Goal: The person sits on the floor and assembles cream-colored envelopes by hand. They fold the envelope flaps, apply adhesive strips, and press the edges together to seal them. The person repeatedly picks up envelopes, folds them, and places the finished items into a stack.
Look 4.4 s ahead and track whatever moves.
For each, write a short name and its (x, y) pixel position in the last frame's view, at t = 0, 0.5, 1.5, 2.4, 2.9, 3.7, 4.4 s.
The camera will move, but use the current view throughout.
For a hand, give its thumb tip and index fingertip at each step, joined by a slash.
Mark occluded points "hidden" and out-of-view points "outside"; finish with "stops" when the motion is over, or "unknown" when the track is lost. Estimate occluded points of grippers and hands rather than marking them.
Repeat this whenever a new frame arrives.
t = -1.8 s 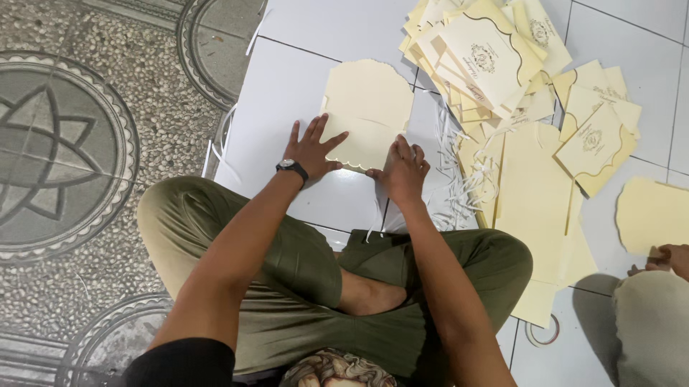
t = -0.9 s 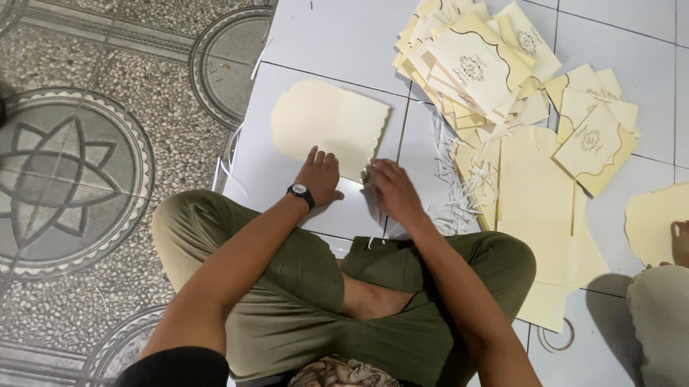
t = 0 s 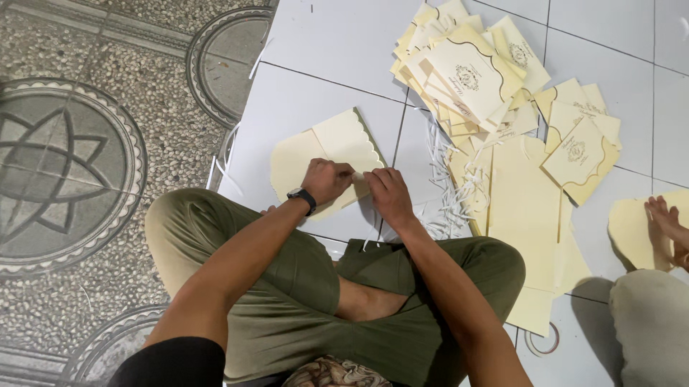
white adhesive backing strip: hidden hidden (361, 183) (415, 172) (432, 177) hidden hidden
left hand: (350, 178)/(350, 175) (355, 178)/(356, 176) (354, 188)/(360, 185) (356, 180)/(354, 180) (353, 175)/(350, 175) stops
right hand: (369, 178)/(365, 176) (365, 175)/(364, 171) (365, 189)/(363, 179) (440, 167)/(439, 172) (426, 173)/(419, 169) (371, 182)/(371, 174) (365, 183)/(380, 173)

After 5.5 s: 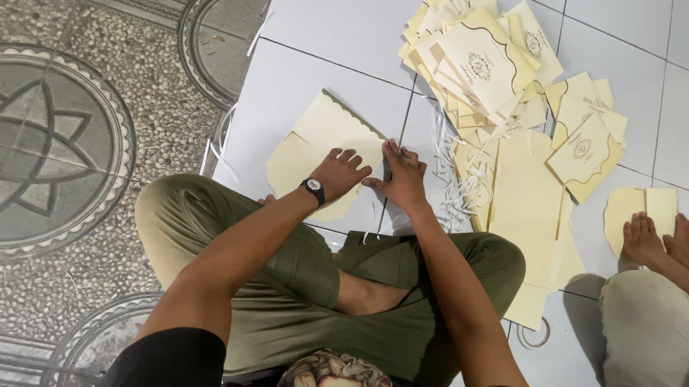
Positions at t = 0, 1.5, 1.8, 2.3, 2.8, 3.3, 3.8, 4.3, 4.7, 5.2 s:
cream envelope with scalloped flap: (325, 155) (322, 173) (326, 175) (332, 179) stops
left hand: (357, 176)/(362, 171) (344, 188)/(359, 153) (356, 164)/(356, 163) (366, 174)/(363, 173) stops
right hand: (365, 182)/(384, 144) (378, 172)/(378, 159) (373, 172)/(377, 157) (368, 173)/(370, 151) (368, 176)/(370, 148) (369, 176)/(366, 154) (369, 176)/(373, 145) (369, 175)/(367, 150) (376, 169)/(371, 163) (375, 175)/(373, 172)

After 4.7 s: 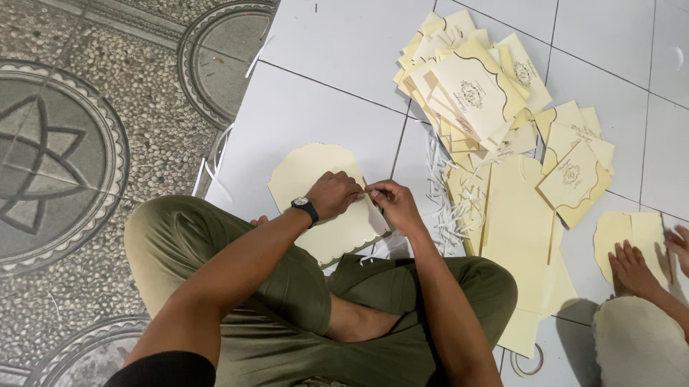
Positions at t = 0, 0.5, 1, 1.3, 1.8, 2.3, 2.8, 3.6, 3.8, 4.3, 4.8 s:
cream envelope with scalloped flap: (326, 202) (326, 202) (326, 203) (327, 202) (325, 201) (321, 200) (320, 199) (319, 196) (321, 197) (327, 168) (324, 168)
white adhesive backing strip: hidden (370, 200) (371, 201) (386, 205) (454, 194) hidden hidden hidden hidden hidden hidden
left hand: (360, 196)/(359, 196) (362, 199)/(360, 196) (359, 198)/(360, 196) (361, 197)/(360, 196) (354, 202)/(357, 194) (352, 188)/(351, 180) (349, 184)/(360, 170) (354, 195)/(365, 177) (364, 225)/(368, 189) (360, 214)/(365, 186) (357, 214)/(369, 189)
right hand: (371, 194)/(366, 188) (370, 201)/(367, 198) (367, 200)/(367, 200) (391, 189)/(392, 192) (472, 194)/(465, 188) (372, 207)/(381, 196) (375, 204)/(379, 196) (376, 207)/(381, 186) (375, 208)/(381, 189) (372, 194)/(381, 185) (369, 182)/(372, 164)

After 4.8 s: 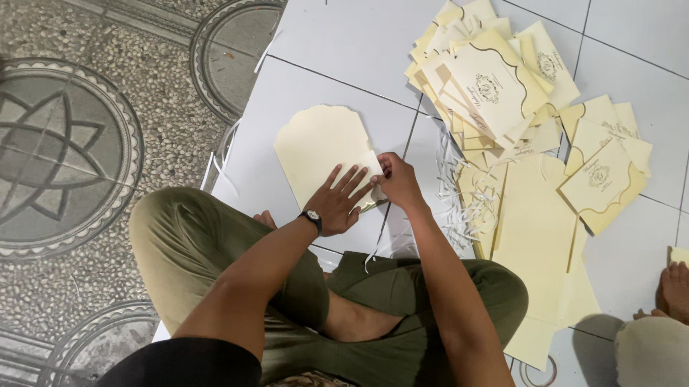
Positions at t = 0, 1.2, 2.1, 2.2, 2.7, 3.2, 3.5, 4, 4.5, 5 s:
cream envelope with scalloped flap: (328, 162) (329, 163) (332, 160) (337, 158) (352, 163) (362, 167) (351, 192) (355, 198) (362, 196) (398, 186)
left hand: (359, 209)/(373, 184) (375, 211)/(382, 194) (371, 199)/(366, 180) (369, 203)/(369, 180) (308, 152)/(302, 130) (321, 150)/(325, 136) (314, 149)/(324, 144) (328, 161)/(331, 137) (346, 172)/(350, 173) (324, 246)/(322, 203)
right hand: (374, 178)/(379, 159) (370, 164)/(379, 134) (393, 195)/(402, 163) (389, 202)/(397, 171) (391, 170)/(408, 158) (403, 177)/(409, 168) (397, 182)/(400, 173) (415, 180)/(401, 185) (383, 196)/(395, 191) (412, 259)/(414, 263)

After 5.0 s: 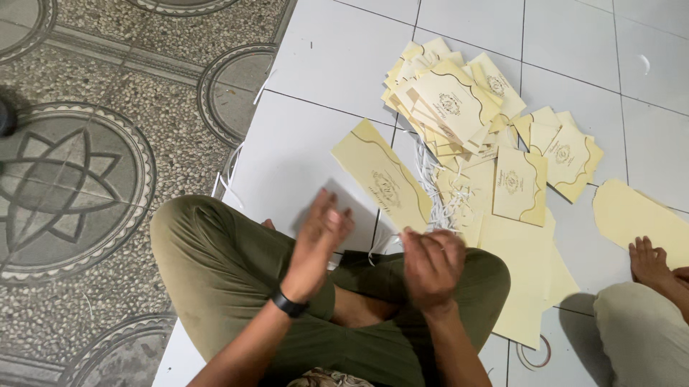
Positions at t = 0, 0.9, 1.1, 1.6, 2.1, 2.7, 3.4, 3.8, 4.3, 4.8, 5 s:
cream envelope with scalloped flap: (384, 180) (387, 246) (388, 241) (447, 170) (456, 98) stops
cream envelope with scalloped flap: (519, 274) (519, 274) (519, 274) (519, 274) (519, 274) (516, 265) (515, 269) (671, 209) (397, 134) (336, 158) (336, 158)
left hand: (332, 210)/(325, 192) (353, 223)/(357, 225) (344, 206)/(348, 207) (313, 144)/(318, 145) (284, 199)/(284, 194) (288, 202)/(287, 195) (288, 204)/(287, 200) (293, 208)/(292, 203) (348, 157)/(326, 134) (305, 165)/(299, 161) (305, 166)/(299, 162)
right hand: (402, 231)/(404, 233) (416, 218)/(420, 213) (443, 218)/(447, 212) (515, 157)/(510, 154) (514, 151)/(524, 154) (519, 263)/(551, 276) (539, 279)/(550, 286) (681, 254)/outside (432, 155)/(435, 147) (459, 233)/(466, 231) (475, 225)/(475, 225)

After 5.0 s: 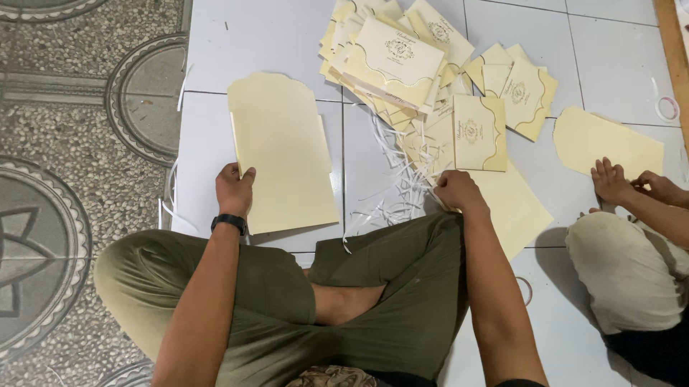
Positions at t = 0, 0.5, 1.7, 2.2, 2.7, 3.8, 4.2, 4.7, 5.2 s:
cream envelope with scalloped flap: (282, 154) (284, 156) (288, 157) (290, 167) (294, 158) (289, 139) stops
left hand: (252, 170)/(245, 167) (255, 171)/(248, 168) (259, 178)/(247, 170) (258, 174)/(255, 175) (256, 193)/(262, 183) (269, 183)/(260, 183) (265, 184)/(248, 162) (266, 187)/(265, 166) (266, 189)/(260, 160)
right hand: (441, 189)/(441, 188) (438, 194)/(438, 190) (335, 183)/(340, 154) (346, 182)/(336, 169) (353, 188)/(340, 186) (334, 170)/(341, 158) (330, 172)/(344, 152) (334, 171)/(338, 147) (331, 172)/(335, 146)

